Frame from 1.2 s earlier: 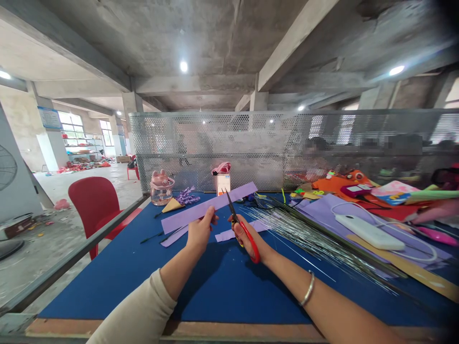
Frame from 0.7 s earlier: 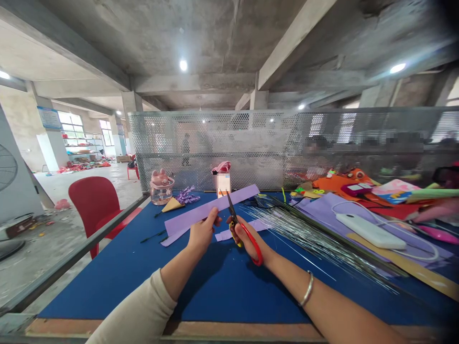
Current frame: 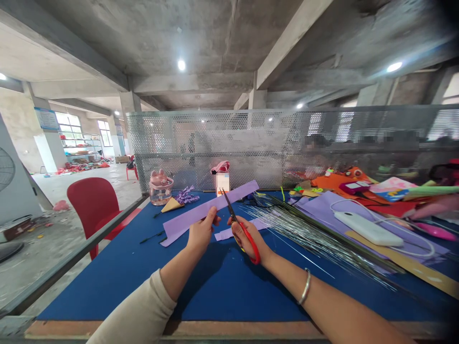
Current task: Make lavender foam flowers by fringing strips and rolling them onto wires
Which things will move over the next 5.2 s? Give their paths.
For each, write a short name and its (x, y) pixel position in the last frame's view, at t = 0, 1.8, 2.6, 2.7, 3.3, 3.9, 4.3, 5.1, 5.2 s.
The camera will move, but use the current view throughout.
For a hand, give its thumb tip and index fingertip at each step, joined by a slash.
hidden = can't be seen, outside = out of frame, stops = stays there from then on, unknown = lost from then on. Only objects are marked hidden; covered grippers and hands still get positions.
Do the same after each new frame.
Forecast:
scissors with red and yellow handles: (236, 224) hidden (234, 226) (234, 226) (235, 225) (248, 224) (255, 224) (247, 224) (245, 224)
lavender foam strip: (211, 206) (210, 208) (207, 212) (208, 212) (210, 209) (217, 225) (210, 216) (218, 206) (221, 207)
left hand: (215, 206)/(219, 215) (218, 207)/(221, 213) (219, 209)/(222, 214) (219, 209)/(222, 215) (219, 209)/(222, 213) (224, 216)/(228, 225) (220, 211)/(217, 211) (224, 207)/(222, 214) (226, 210)/(224, 217)

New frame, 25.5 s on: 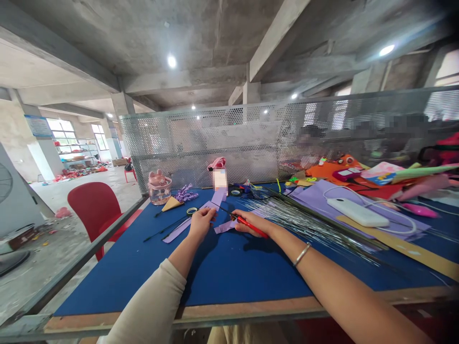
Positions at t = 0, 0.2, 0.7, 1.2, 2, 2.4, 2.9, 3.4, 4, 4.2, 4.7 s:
scissors with red and yellow handles: (239, 219) (238, 219) (238, 220) (281, 238) (271, 256) stops
lavender foam strip: (217, 202) (219, 203) (219, 203) (223, 207) (250, 229) (258, 232) (256, 211) (227, 189) (249, 217) (244, 207) (246, 212)
bunch of thin silver wires: (298, 220) (298, 220) (298, 220) (298, 220) (298, 220) (298, 220) (279, 198) (287, 198) (288, 195) (284, 196) (284, 197)
left hand: (218, 207)/(217, 213) (221, 209)/(220, 215) (220, 209)/(219, 214) (218, 212)/(216, 220) (246, 217)/(242, 210) (249, 220)/(261, 217) (244, 205)/(243, 207) (234, 190)/(234, 197) (251, 216)/(250, 213) (252, 214)/(253, 209) (249, 216)/(245, 217)
right hand: (233, 227)/(231, 221) (232, 227)/(231, 223) (230, 226)/(232, 225) (275, 250)/(271, 232) (272, 244)/(270, 238) (264, 225)/(257, 228) (279, 221)/(278, 207) (280, 216)/(283, 214) (283, 212)/(284, 216) (284, 213)/(284, 215) (286, 207)/(285, 209)

